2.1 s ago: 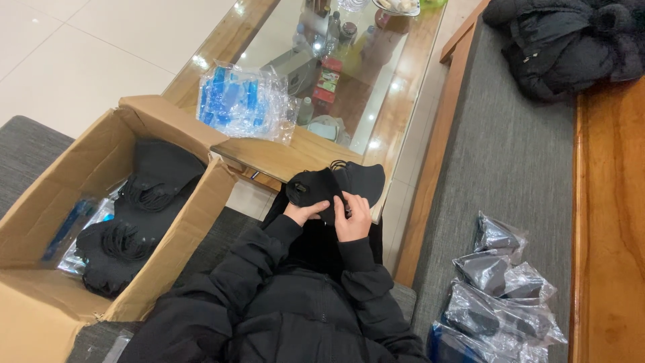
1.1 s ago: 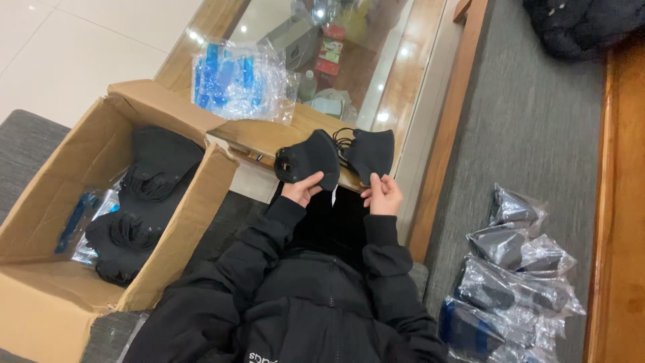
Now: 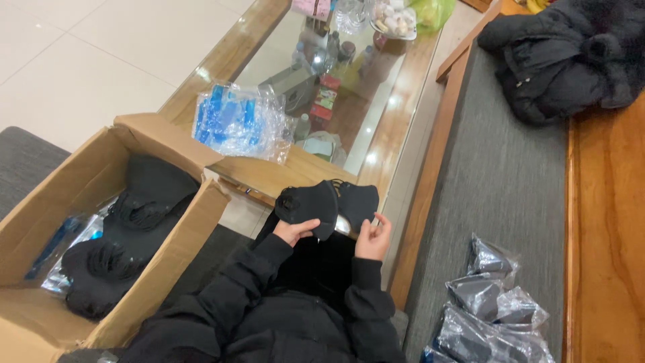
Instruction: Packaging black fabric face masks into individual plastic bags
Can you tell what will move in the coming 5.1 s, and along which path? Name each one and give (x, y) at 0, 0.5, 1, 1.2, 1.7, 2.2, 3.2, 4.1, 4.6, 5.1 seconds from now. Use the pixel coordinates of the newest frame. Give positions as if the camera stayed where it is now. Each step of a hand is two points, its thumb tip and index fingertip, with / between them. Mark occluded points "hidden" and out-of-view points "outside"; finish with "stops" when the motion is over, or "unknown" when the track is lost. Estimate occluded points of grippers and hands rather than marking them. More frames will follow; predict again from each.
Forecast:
black fabric face mask: hidden hidden hidden hidden hidden (322, 201) (362, 201) (377, 202) stops
left hand: (320, 223)/(311, 207) (324, 225)/(316, 207) (324, 231)/(319, 214) (326, 232)/(321, 217) (326, 232)/(319, 216) (321, 223)/(309, 205) (311, 214)/(307, 206) (318, 223)/(311, 207) (319, 221)/(310, 205) (324, 227)/(316, 209)
right hand: (368, 221)/(376, 216) (331, 220)/(347, 205) (338, 210)/(352, 192) (336, 206)/(341, 191) (334, 209)/(341, 208) (327, 222)/(331, 219) (363, 219)/(369, 219) (328, 222)/(342, 205) (340, 213)/(352, 196) (336, 206)/(342, 196)

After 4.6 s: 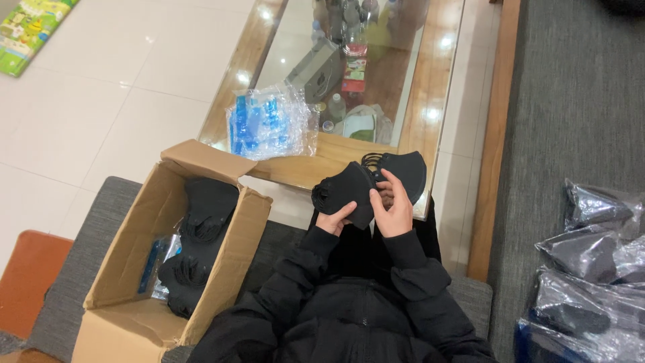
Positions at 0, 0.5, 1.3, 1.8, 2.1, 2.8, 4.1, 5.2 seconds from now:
stack of black face masks: (345, 194) (346, 200) (344, 201) (333, 191) (332, 192) (333, 187) (345, 193) (348, 205)
black fabric face mask: hidden hidden hidden (345, 185) (343, 188) (395, 173) stops
left hand: (358, 203)/(348, 188) (364, 209)/(354, 191) (362, 208)/(354, 195) (350, 200)/(339, 189) (353, 204)/(343, 188) (343, 200)/(343, 193) (357, 211)/(348, 193) (367, 217)/(356, 193)
right hand: (373, 193)/(383, 171) (368, 186)/(371, 174) (368, 185)/(363, 184) (353, 207)/(357, 197) (360, 203)/(360, 195) (404, 188)/(415, 184) (357, 203)/(375, 175) (369, 196)/(372, 192)

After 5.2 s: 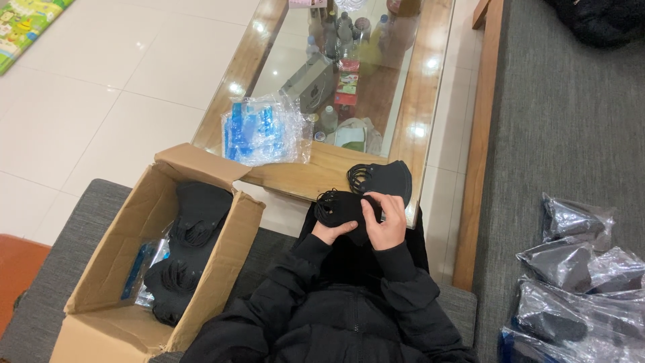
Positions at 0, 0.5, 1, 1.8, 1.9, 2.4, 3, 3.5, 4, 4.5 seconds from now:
stack of black face masks: (342, 210) (327, 199) (326, 204) (334, 197) (334, 199) (336, 195) (343, 201) (345, 206) (345, 214) (335, 205)
black fabric face mask: hidden (340, 194) (354, 193) (386, 180) stops
left hand: (359, 223)/(349, 199) (348, 212)/(339, 198) (345, 212)/(338, 197) (343, 212)/(339, 201) (344, 211)/(337, 197) (351, 206)/(337, 190) (354, 211)/(343, 192) (357, 215)/(349, 201) (361, 223)/(352, 201) (355, 219)/(342, 198)
right hand: (363, 200)/(366, 196) (353, 209)/(355, 203) (376, 200)/(376, 194) (401, 195)/(412, 186) (400, 196)/(413, 184) (401, 193)/(412, 180) (362, 205)/(376, 184) (374, 202)/(381, 186) (365, 208)/(368, 204) (364, 213)/(367, 208)

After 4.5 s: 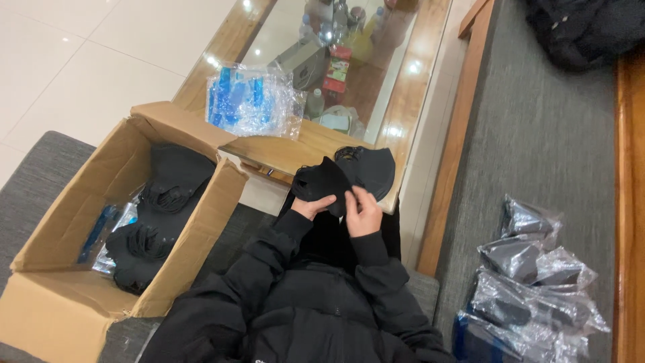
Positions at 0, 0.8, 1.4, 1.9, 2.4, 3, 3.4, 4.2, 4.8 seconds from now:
stack of black face masks: (317, 184) (309, 187) (304, 177) (328, 170) (340, 181) (330, 182) (322, 176) (305, 164) (315, 168)
black fabric face mask: (332, 180) (368, 161) (372, 157) (379, 143) (379, 143) (379, 143) (379, 143) hidden hidden
black fabric face mask: hidden hidden hidden hidden hidden (345, 174) (337, 167) (373, 157) (370, 161)
left hand: (337, 199)/(325, 178) (319, 196)/(307, 191) (319, 188)/(304, 181) (343, 176)/(327, 170) (354, 196)/(345, 185) (350, 198)/(341, 190) (340, 184)/(336, 177) (321, 174)/(305, 170) (330, 175)/(312, 170)
right hand: (348, 192)/(352, 188) (380, 178)/(381, 178) (375, 173)/(397, 170) (372, 171)/(382, 165) (363, 170)/(374, 151) (360, 172)/(361, 167) (354, 181)/(354, 175) (385, 174)/(389, 172) (382, 175)/(399, 169)

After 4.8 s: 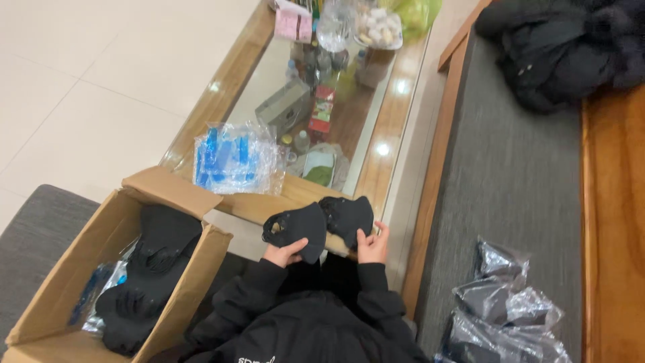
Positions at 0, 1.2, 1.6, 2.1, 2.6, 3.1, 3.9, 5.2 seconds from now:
stack of black face masks: (297, 230) (316, 249) (301, 240) (286, 227) (291, 227) (295, 228) (317, 241) (298, 235)
black fabric face mask: hidden hidden (314, 235) (350, 216) stops
left hand: (310, 240)/(295, 229) (326, 261)/(318, 250) (317, 248)/(308, 242) (294, 236)/(284, 234) (299, 236)/(288, 235) (304, 237)/(290, 235) (326, 249)/(315, 237) (319, 240)/(301, 231)
right hand: (361, 230)/(376, 223) (340, 232)/(340, 226) (330, 242)/(329, 236) (361, 229)/(365, 225) (363, 229)/(371, 222) (362, 230)/(371, 221) (333, 239)/(342, 216) (327, 245)/(327, 240)

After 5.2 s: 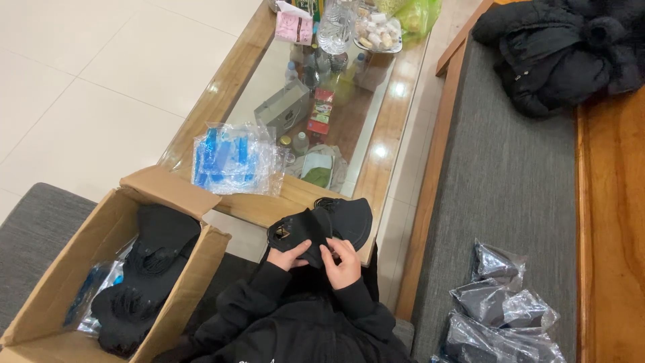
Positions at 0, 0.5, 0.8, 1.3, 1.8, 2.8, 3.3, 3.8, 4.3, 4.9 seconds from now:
stack of black face masks: (294, 236) (293, 240) (274, 223) (290, 229) (307, 238) (314, 254) (304, 244) (298, 239) (280, 226) (293, 231)
black fabric face mask: (310, 230) (312, 226) (349, 216) (348, 216) (349, 213) (349, 213) (349, 213) (349, 213) hidden hidden
black fabric face mask: hidden hidden hidden hidden hidden hidden (317, 237) (314, 231) (348, 217) (347, 219)
left hand: (316, 241)/(298, 232) (308, 246)/(292, 239) (287, 233)/(272, 231) (302, 240)/(288, 235) (319, 249)/(305, 237) (325, 260)/(319, 255) (317, 247)/(311, 243) (319, 247)/(308, 236) (296, 236)/(278, 243) (307, 246)/(289, 243)
right hand: (323, 246)/(324, 241) (330, 237)/(329, 232) (357, 230)/(362, 228) (358, 230)/(369, 224) (340, 229)/(343, 221) (334, 236)/(333, 232) (329, 240)/(331, 232) (330, 243)/(329, 238) (358, 230)/(358, 228) (359, 230)/(371, 221)

